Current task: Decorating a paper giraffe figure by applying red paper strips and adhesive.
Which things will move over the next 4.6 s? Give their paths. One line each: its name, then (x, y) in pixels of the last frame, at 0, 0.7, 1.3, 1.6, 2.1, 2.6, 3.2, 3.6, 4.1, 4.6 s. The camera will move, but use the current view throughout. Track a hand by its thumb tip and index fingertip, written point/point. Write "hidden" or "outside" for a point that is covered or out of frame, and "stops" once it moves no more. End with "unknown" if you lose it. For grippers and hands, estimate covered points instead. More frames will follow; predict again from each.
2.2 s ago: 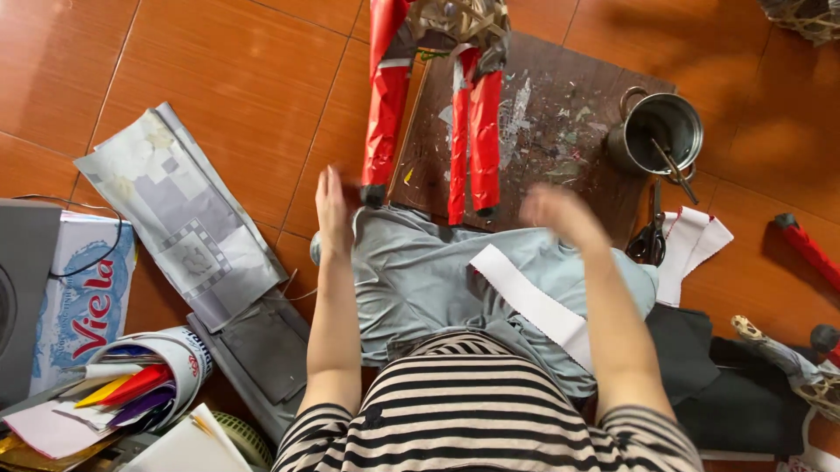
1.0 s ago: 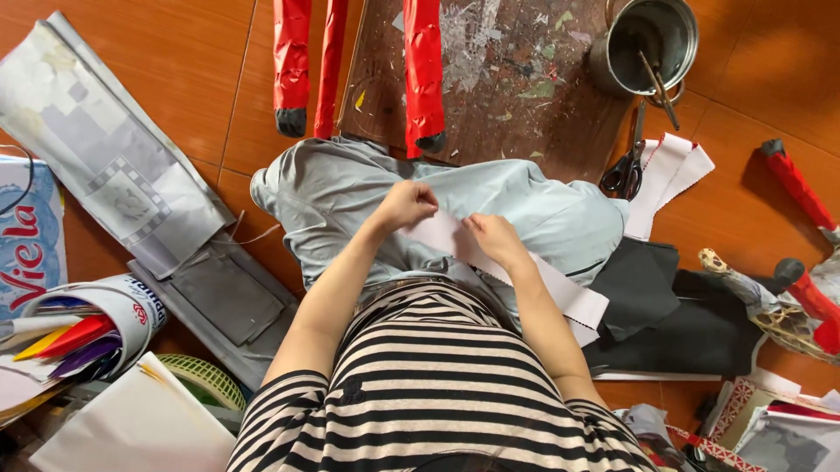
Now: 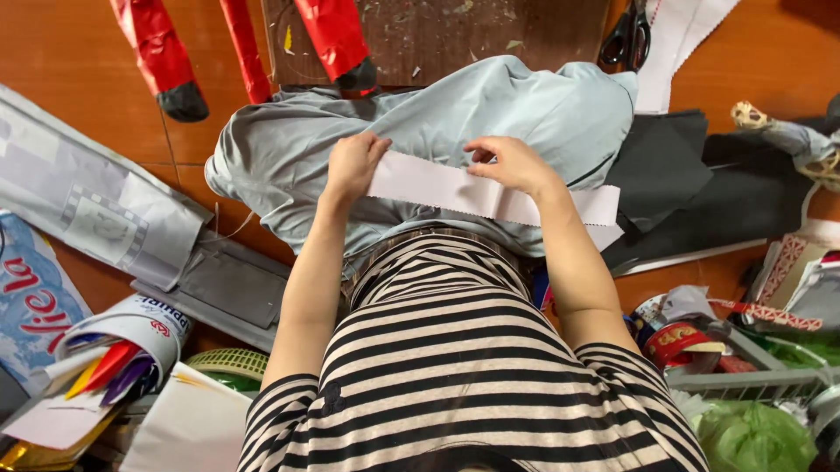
red paper strip with white back: hidden (411, 163) (451, 168) (436, 135) (470, 162) (496, 107) outside outside outside outside
stack of white-backed paper strips: (492, 197) (504, 203) (504, 203) (501, 205) (497, 208) (467, 174) stops
left hand: (389, 141)/(380, 148) (326, 108)/(322, 114) (432, 156)/(431, 113) (507, 189)/(513, 174) (474, 202)/(485, 169) (467, 129)/(481, 120) (454, 90)/(433, 37) (400, 76)/(397, 67) (395, 76)/(385, 72) (396, 78)/(397, 80)
right hand: (472, 168)/(467, 145) (494, 182)/(499, 168) (517, 184)/(515, 179) (512, 184)/(511, 176) (494, 179)/(497, 183) (563, 35)/(559, 42) outside outside outside outside

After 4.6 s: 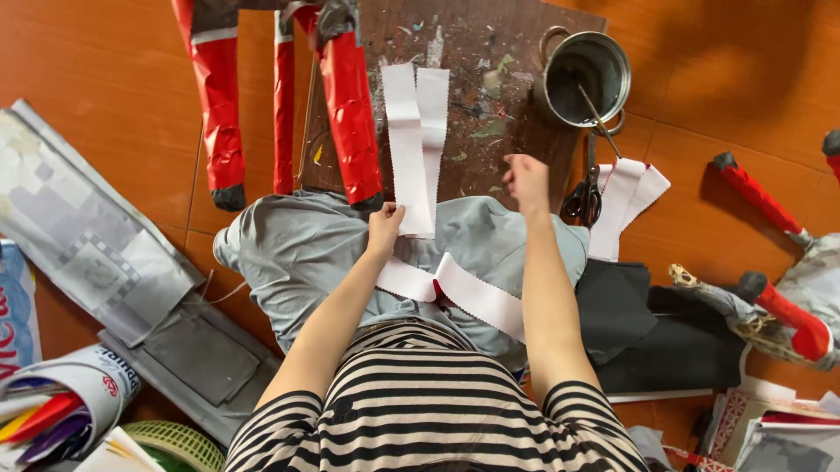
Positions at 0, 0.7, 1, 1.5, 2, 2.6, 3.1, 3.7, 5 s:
woven giraffe figure with red legs: (282, 72) (282, 72) (282, 72) (282, 72) (282, 72) (282, 72) (282, 72) (282, 72) (327, 3)
red paper strip with white back: (406, 151) (397, 151) (395, 157) (400, 169) (404, 192) (417, 192) (377, 221) (308, 44) (367, 38)
glue brush stick: (482, 141) (405, 166) (419, 226) (454, 214) (399, 144) (579, 93) (605, 108) stops
left hand: (402, 205)/(403, 206) (401, 214)/(404, 207) (389, 190)/(398, 193) (391, 208)/(409, 208) (398, 237)/(415, 235) (414, 223)/(418, 209) (362, 190)/(386, 180) (197, 27)/(196, 15) (321, 6)/outside
right hand: (516, 154)/(505, 155) (432, 201)/(420, 182) (447, 260)/(439, 245) (471, 250)/(465, 237) (422, 167)/(411, 156) (562, 134)/(582, 107) (389, 261)/(386, 251) (386, 33)/(377, 45) (413, 44)/(409, 55)

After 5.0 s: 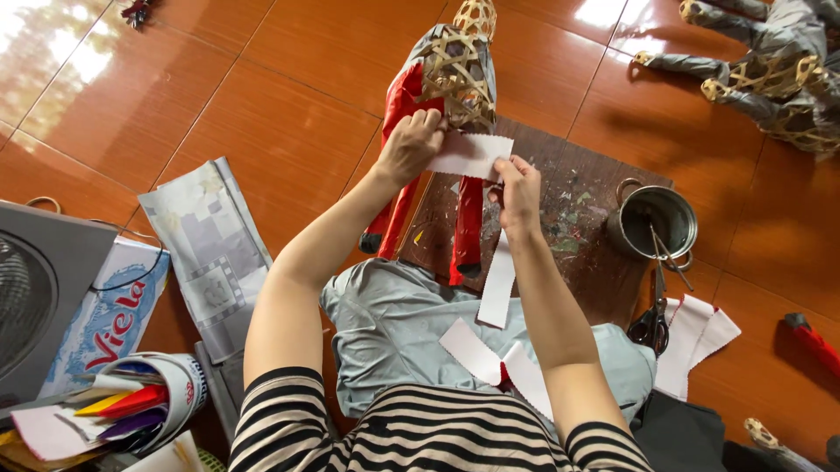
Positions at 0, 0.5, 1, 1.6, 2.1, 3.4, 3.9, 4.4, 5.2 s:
woven giraffe figure with red legs: (444, 131) (452, 134) (449, 131) (442, 132) (441, 132) (464, 142) (433, 136) (420, 135) (404, 151)
red paper strip with white back: (466, 155) (449, 103) (419, 101) (409, 95) (411, 98) (433, 132) hidden hidden hidden
left hand: (439, 132)/(441, 121) (423, 141)/(436, 121) (409, 102)/(412, 99) (402, 97)/(409, 89) (403, 93)/(406, 97) (413, 197)/(399, 167) (374, 213)/(375, 191) (376, 219)/(372, 195) (455, 295)/(451, 289)
right hand: (498, 162)/(494, 168) (459, 90)/(449, 101) (434, 132)/(454, 103) (438, 124)/(433, 113) (436, 131)/(425, 120) (462, 162)/(463, 134) (452, 238)/(485, 200) (455, 228)/(481, 194) (490, 287)/(497, 266)

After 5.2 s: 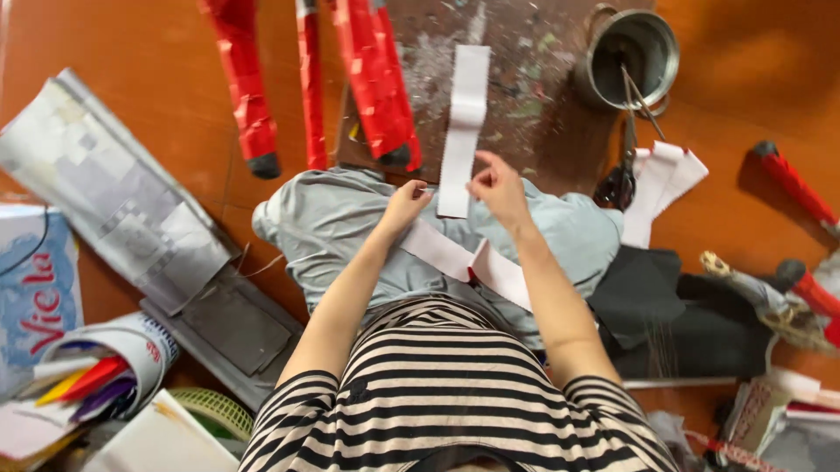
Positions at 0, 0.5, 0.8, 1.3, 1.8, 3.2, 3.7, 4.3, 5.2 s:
woven giraffe figure with red legs: (315, 66) (315, 66) (315, 66) (315, 66) (315, 66) (315, 66) (315, 66) (303, 9) (435, 13)
red paper strip with white back: (463, 128) (498, 123) (497, 118) (476, 116) (459, 127) (500, 146) (462, 226) (514, 232) (533, 142)
glue brush stick: (627, 89) (636, 79) (580, 77) (471, 86) (480, 178) (483, 125) (637, 103) stops
left hand: (431, 192)/(426, 185) (438, 200)/(429, 186) (437, 201)/(438, 195) (440, 206)/(444, 198) (449, 201)/(457, 196) (441, 217)/(451, 212) (467, 190)/(474, 177) (368, 94)/(414, 86) (446, 103)/(509, 134)
right hand: (469, 183)/(473, 155) (627, 125)/(633, 99) (589, 130)/(581, 114) (495, 129)/(484, 115) (505, 227)/(500, 210) (505, 165)/(495, 143) (561, 152)/(557, 158) (578, 176)/(571, 157) (537, 108)/(534, 84)

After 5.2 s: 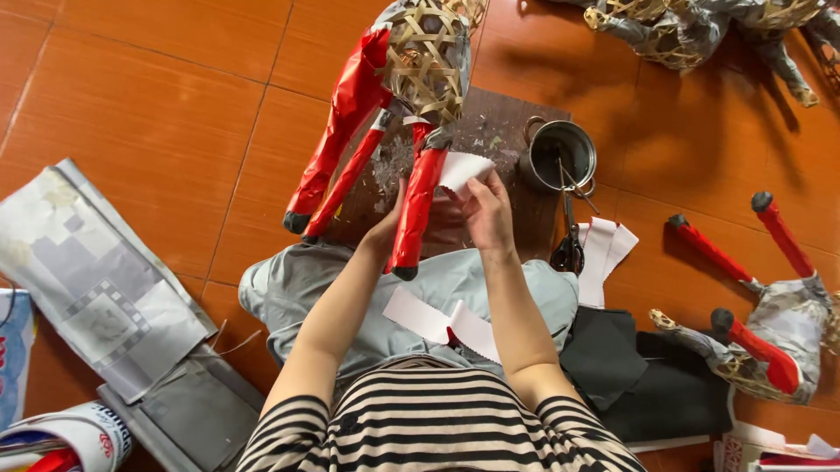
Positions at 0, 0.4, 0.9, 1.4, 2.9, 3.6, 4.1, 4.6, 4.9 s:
woven giraffe figure with red legs: (394, 115) (401, 117) (396, 113) (400, 98) (408, 105) (402, 100) (396, 109) (393, 111) (391, 105)
red paper strip with white back: (459, 170) (452, 141) (428, 132) (406, 117) (384, 117) (451, 101) (440, 108) (433, 114) (424, 111)
left hand: (405, 179)/(457, 203) (413, 158)/(407, 128) (407, 126)/(416, 130) (400, 132)/(411, 126) (383, 122)/(389, 109) (455, 96)/(449, 98) (433, 143)/(393, 96) (439, 158)/(403, 103) (437, 153)/(402, 101)
right hand: (474, 179)/(471, 162) (517, 142)/(507, 129) (462, 131)/(454, 132) (422, 108)/(419, 123) (411, 132)/(413, 127) (429, 132)/(436, 115) (461, 109)/(453, 106) (453, 109)/(443, 107) (450, 100)/(439, 105)

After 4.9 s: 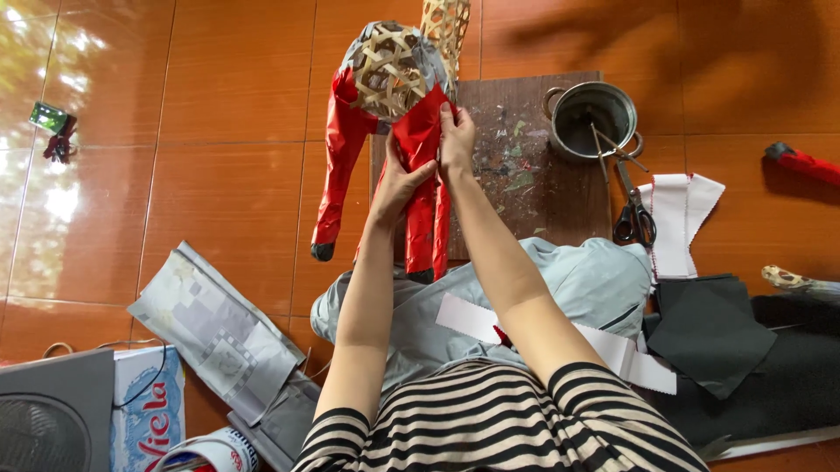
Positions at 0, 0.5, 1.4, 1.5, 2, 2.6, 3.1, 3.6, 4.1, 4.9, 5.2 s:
woven giraffe figure with red legs: (391, 128) (386, 127) (382, 134) (381, 128) (381, 128) (380, 112) (350, 120) (356, 118) (364, 124) stops
red paper strip with white back: (420, 125) (417, 122) (412, 135) (408, 132) (410, 133) (415, 104) (381, 102) (389, 108) hidden hidden hidden
left hand: (436, 161)/(397, 122) (386, 131)/(401, 127) (415, 162)/(376, 141) (431, 158)/(399, 139) (422, 159)/(412, 140) (387, 203)/(417, 193) (333, 229)/(330, 193) (354, 228)/(330, 190) (358, 218)/(334, 191) (374, 225)/(346, 193) (369, 221)/(341, 190)
right hand: (445, 104)/(438, 112) (439, 105)/(441, 106) (402, 109)/(433, 55) (391, 123)/(421, 55) (387, 115)/(416, 47) (397, 110)/(447, 36) (411, 230)/(425, 173) (409, 209)/(424, 175) (375, 114)/(389, 44) (395, 82)/(406, 27) (381, 97)/(397, 31)

